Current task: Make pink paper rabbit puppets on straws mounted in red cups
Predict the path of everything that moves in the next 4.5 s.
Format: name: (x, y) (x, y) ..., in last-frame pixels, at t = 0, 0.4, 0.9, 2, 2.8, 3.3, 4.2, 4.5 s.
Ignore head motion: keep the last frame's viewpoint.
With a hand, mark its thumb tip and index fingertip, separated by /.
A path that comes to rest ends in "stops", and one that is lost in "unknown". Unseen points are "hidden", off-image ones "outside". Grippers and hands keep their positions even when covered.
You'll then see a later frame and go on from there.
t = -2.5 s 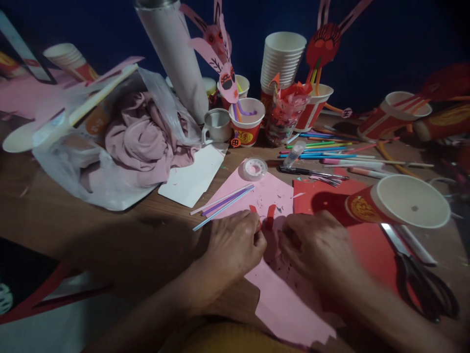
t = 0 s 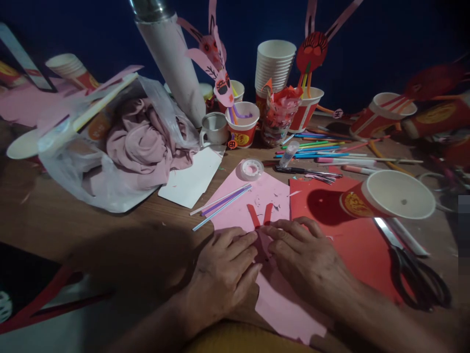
pink paper rabbit head with red ears: (262, 238) (262, 240) (262, 241) (262, 243) (261, 240) (262, 240) (264, 237) (274, 240)
left hand: (256, 262)/(259, 256) (257, 260)/(261, 254) (257, 258)/(263, 255) (260, 265)/(264, 250) (237, 255)/(242, 249) (254, 238)/(246, 240) (257, 229)/(253, 233) (267, 233)/(261, 237)
right hand: (275, 250)/(265, 249) (278, 251)/(269, 250) (286, 258)/(273, 254) (282, 263)/(271, 259) (283, 260)/(273, 258) (283, 261)/(274, 260) (285, 269)/(276, 267) (299, 275)/(285, 270)

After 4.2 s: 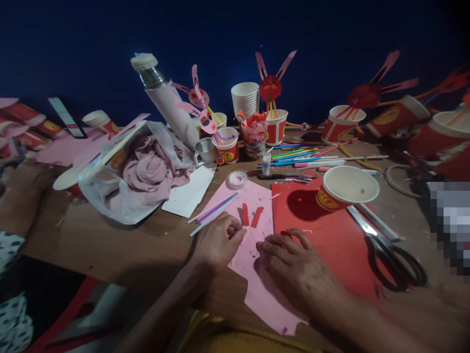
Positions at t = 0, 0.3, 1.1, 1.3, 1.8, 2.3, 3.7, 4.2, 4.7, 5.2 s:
pink paper rabbit head with red ears: (250, 235) (254, 235) (288, 241) (289, 241) (287, 239) (287, 240) (281, 224) (285, 232) (282, 236) (281, 234)
left hand: (242, 229)/(240, 233) (248, 229)/(243, 234) (270, 227)/(270, 231) (270, 222)/(271, 231) (268, 221)/(262, 238) (277, 226)/(272, 230) (275, 214)/(275, 224) (279, 223)/(280, 231) (272, 229)/(276, 231) (271, 227)/(276, 229)
right hand: (267, 261)/(260, 261) (272, 259)/(261, 257) (297, 229)/(302, 242) (298, 230)/(303, 241) (296, 228)/(301, 240) (296, 229)/(303, 242) (306, 224)/(300, 211) (296, 223)/(298, 229) (291, 225)/(292, 232) (292, 223)/(290, 233)

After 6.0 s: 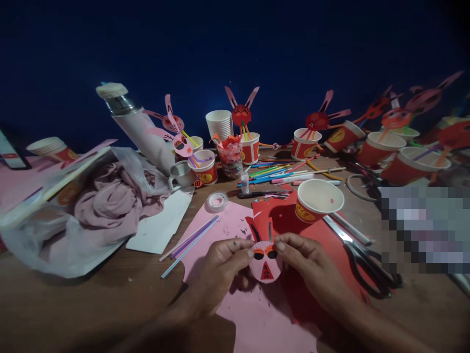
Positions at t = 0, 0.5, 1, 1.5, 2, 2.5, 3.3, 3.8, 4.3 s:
pink paper rabbit head with red ears: (265, 260) (264, 260) (263, 256) (269, 272) (272, 285) (271, 286) (265, 263) (269, 255) (269, 254)
left hand: (254, 250)/(259, 253) (257, 253)/(260, 257) (256, 253)/(262, 259) (247, 281)/(273, 279) unknown
right hand: (274, 243)/(273, 256) (273, 247)/(272, 251) (270, 251)/(267, 251) (293, 270)/(284, 276) (295, 280)/(287, 288) (294, 280)/(286, 289) (274, 250)/(279, 258) (277, 243)/(284, 250) (278, 242)/(286, 250)

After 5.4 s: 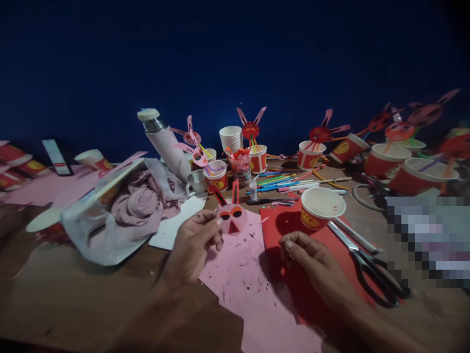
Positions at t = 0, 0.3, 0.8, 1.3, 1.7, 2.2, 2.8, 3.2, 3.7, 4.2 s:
pink paper rabbit head with red ears: (232, 218) (221, 232) (235, 232) (261, 225) (236, 223) (231, 233) (229, 235) (228, 235) (229, 232) (232, 236)
left hand: (228, 222)/(219, 222) (216, 232)/(211, 235) (231, 230)/(227, 231) (259, 221)/(253, 223) (231, 220)/(226, 222) (224, 230)/(222, 232) (221, 232)/(220, 233) (220, 232)/(219, 233) (221, 229)/(220, 232) (226, 234)/(223, 236)
right hand: (283, 241)/(285, 253) (278, 249)/(280, 263) (274, 257)/(274, 272) (275, 271)/(268, 282) (281, 252)/(277, 262) (274, 221)/(269, 223) (309, 245)/(311, 255) (311, 253)/(309, 259) (312, 249)/(304, 254) (293, 236)/(289, 247)

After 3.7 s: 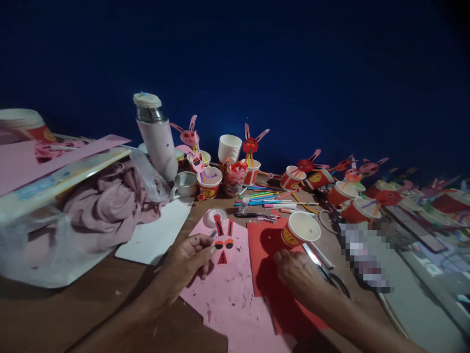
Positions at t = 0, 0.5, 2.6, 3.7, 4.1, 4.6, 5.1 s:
pink paper rabbit head with red ears: (224, 248) (226, 253) hidden (221, 256) (218, 260) stops
right hand: (291, 265)/(283, 269) (282, 256)/(277, 265) (245, 159)/(241, 159) (300, 231)/(294, 209) (294, 226)/(292, 207) (287, 229)/(285, 205) (262, 266)/(258, 270)

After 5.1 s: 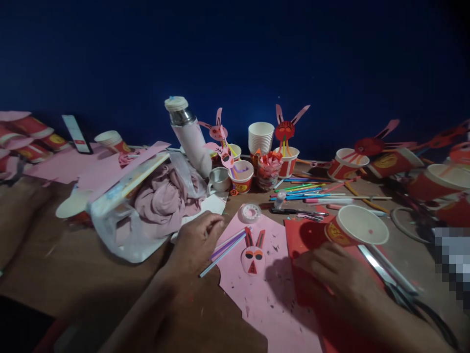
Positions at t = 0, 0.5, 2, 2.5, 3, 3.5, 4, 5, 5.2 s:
pink paper rabbit head with red ears: (253, 259) (253, 259) (250, 260) (254, 263) (267, 232) (268, 233) (266, 234) (268, 236) (269, 236)
bunch of pink, purple and blue straws: (223, 251) (234, 237) (221, 263) (223, 264) (238, 282) (246, 288) (248, 290) (251, 292) (253, 297)
left hand: (221, 223)/(225, 225) (241, 236)/(243, 235) (241, 234)/(237, 232) (243, 235)/(236, 234) (259, 249)/(255, 242) (267, 254)/(267, 246) (265, 248)/(265, 253) (267, 249)/(270, 250) (267, 253)/(270, 253)
right hand: (304, 275)/(299, 278) (287, 285)/(286, 287) (264, 252)/(261, 253) (263, 251)/(270, 259) (277, 223)/(286, 236) (278, 225)/(286, 235) (276, 227)/(282, 237) (265, 243)/(268, 245) (267, 243)/(266, 243)

